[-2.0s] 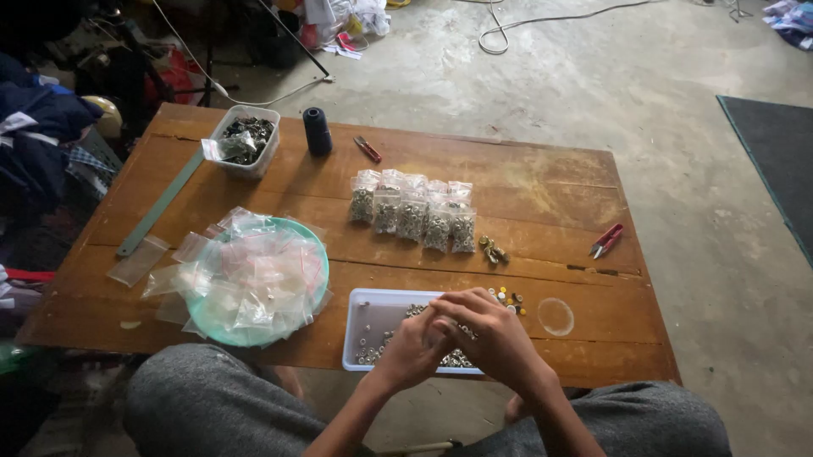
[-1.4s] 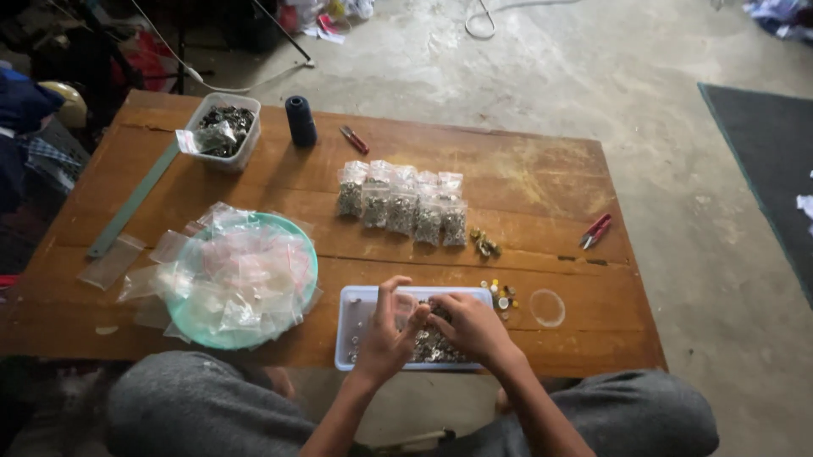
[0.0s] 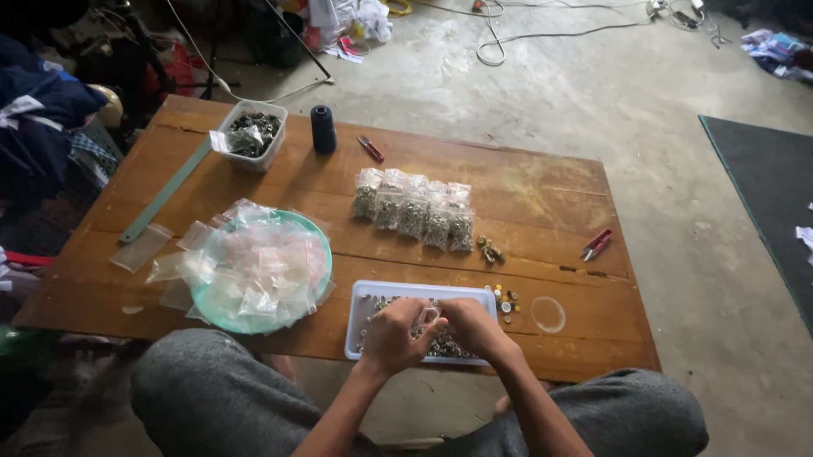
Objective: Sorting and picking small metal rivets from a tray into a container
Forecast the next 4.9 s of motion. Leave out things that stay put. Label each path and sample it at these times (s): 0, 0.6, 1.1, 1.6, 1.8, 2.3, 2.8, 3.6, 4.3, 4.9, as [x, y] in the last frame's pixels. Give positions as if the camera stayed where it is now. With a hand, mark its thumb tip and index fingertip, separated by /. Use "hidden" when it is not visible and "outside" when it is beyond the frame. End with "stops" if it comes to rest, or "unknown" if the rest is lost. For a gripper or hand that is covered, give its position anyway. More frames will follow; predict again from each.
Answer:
small clear zip bag: [427, 317] [428, 318] [422, 314] [415, 308] [414, 306] [416, 308] [418, 306] [408, 298] [417, 296] [407, 288]
left hand: [443, 321]/[424, 320] [444, 323]/[430, 318] [439, 314]/[429, 315] [439, 305]/[424, 305] [439, 305]/[423, 304] [436, 305]/[425, 307] [441, 311]/[426, 295] [434, 297]/[417, 288] [440, 298]/[427, 292] [432, 289]/[423, 279]
right hand: [445, 326]/[439, 323] [427, 320]/[432, 320] [429, 311]/[425, 313] [443, 323]/[438, 320] [445, 331]/[435, 326] [447, 330]/[438, 327] [449, 303]/[445, 294] [438, 330]/[438, 331] [449, 300]/[454, 307] [440, 333]/[447, 328]

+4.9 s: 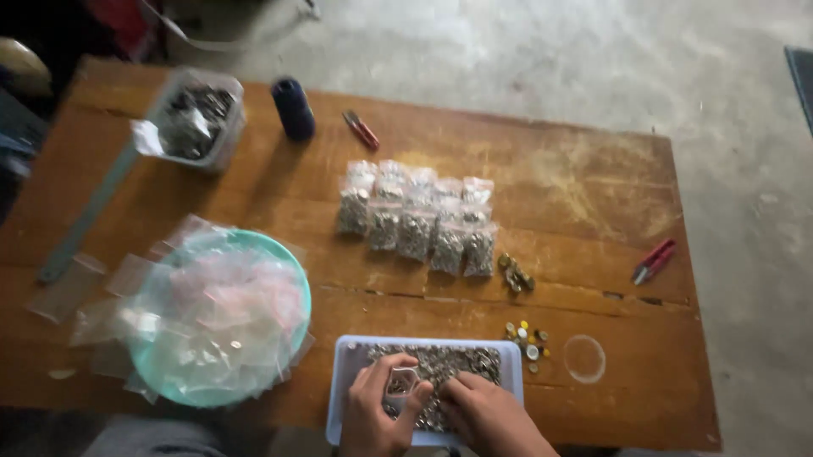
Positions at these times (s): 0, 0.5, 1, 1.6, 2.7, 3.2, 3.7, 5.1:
small clear zip bag: [400, 387] [390, 439] [398, 411] [421, 407] [402, 402] [407, 420] [408, 428] [413, 437]
left hand: [429, 391]/[419, 372] [406, 427]/[413, 421] [420, 413]/[425, 406] [446, 421]/[420, 408] [428, 399]/[416, 382] [427, 406]/[428, 396] [418, 408]/[429, 404] [428, 420]/[428, 416]

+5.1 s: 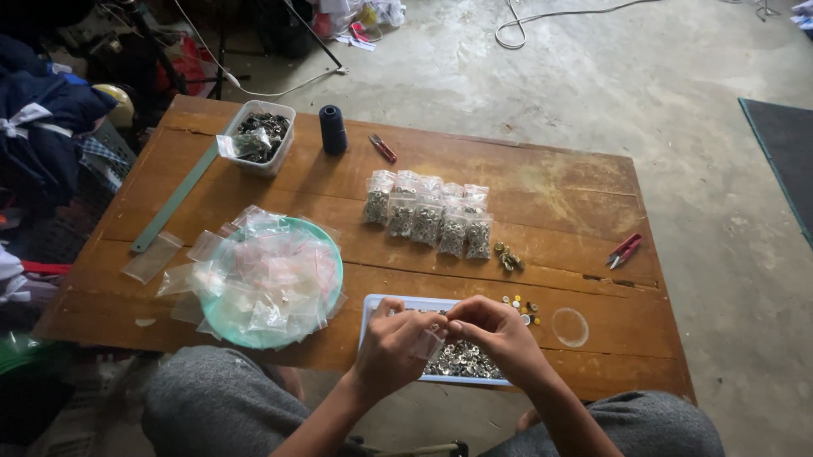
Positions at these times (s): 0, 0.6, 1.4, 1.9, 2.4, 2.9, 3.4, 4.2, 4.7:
small clear zip bag: [428, 344] [427, 343] [431, 338] [434, 342] [434, 333] [430, 324] [432, 322] [430, 323] [434, 335]
left hand: [441, 332]/[441, 326] [432, 328]/[440, 325] [455, 348]/[439, 333] [455, 349]/[432, 343] [461, 350]/[448, 321] [453, 332]/[446, 317] [452, 332]/[445, 314] [452, 332]/[441, 320] [455, 340]/[443, 325]
right hand: [450, 328]/[447, 323] [450, 333]/[440, 331] [448, 338]/[446, 325] [439, 345]/[437, 338] [442, 345]/[449, 343] [460, 320]/[461, 309] [436, 360]/[430, 347] [456, 333]/[458, 333] [442, 321]/[459, 321]

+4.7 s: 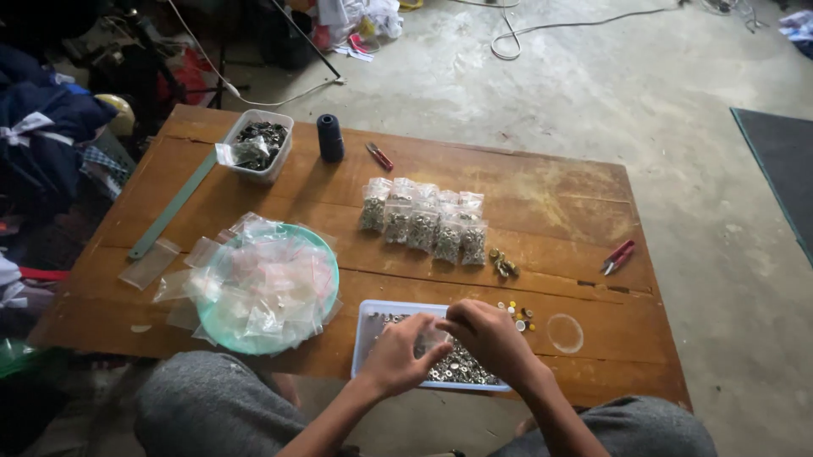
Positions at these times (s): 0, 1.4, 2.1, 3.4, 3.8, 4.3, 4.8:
right hand: [439, 325]/[455, 325] [446, 353]/[445, 357] [454, 322]/[454, 318] [440, 350]/[442, 339] [441, 358]/[442, 357] [442, 342]/[449, 340] [447, 325]/[456, 328]

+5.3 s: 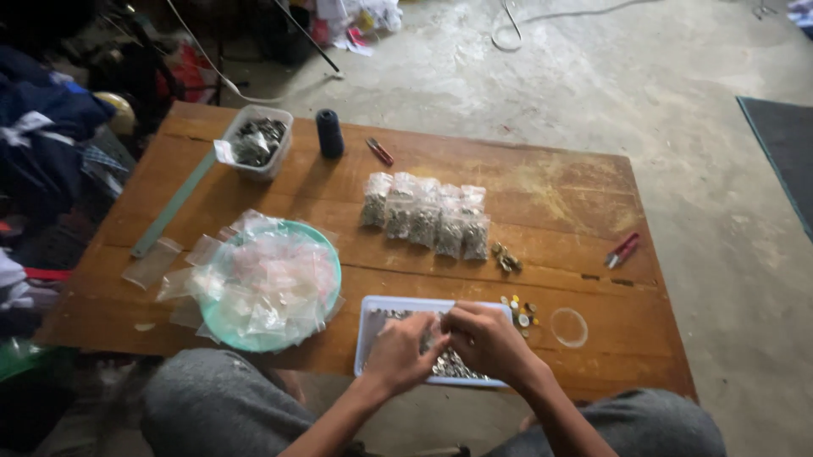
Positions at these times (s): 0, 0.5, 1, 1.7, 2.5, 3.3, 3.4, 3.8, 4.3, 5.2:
small clear zip bag: [432, 333] [438, 333] [436, 340] [438, 340] [443, 341] [448, 344] [448, 346] [443, 340] stops
left hand: [450, 338]/[434, 334] [453, 340]/[438, 334] [448, 340]/[438, 323] [454, 345]/[436, 335] [452, 349]/[436, 337] [458, 356]/[441, 349] [458, 355]/[442, 347] [455, 346]/[440, 342] stops
right hand: [453, 328]/[452, 333] [447, 328]/[460, 328] [450, 331]/[450, 326] [449, 334]/[449, 331] [457, 330]/[450, 330] [470, 331]/[463, 314] [462, 338]/[458, 320] [447, 335]/[452, 327] [458, 311]/[460, 310] [451, 349]/[444, 350]

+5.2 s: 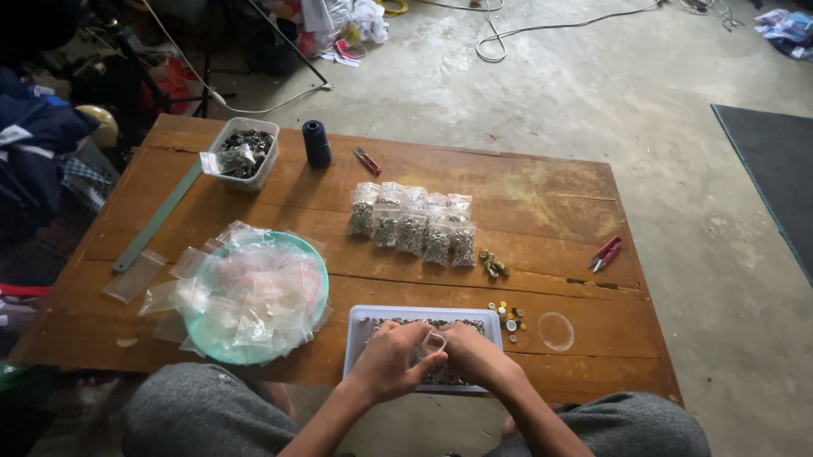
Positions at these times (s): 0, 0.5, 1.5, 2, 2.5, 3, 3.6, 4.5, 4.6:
right hand: [441, 357]/[433, 359] [445, 347]/[446, 348] [438, 333]/[438, 328] [432, 340]/[433, 336] [433, 339]/[435, 339] [438, 334]/[436, 332] [456, 325]/[457, 325] [444, 327]/[434, 311] [449, 325]/[448, 320]

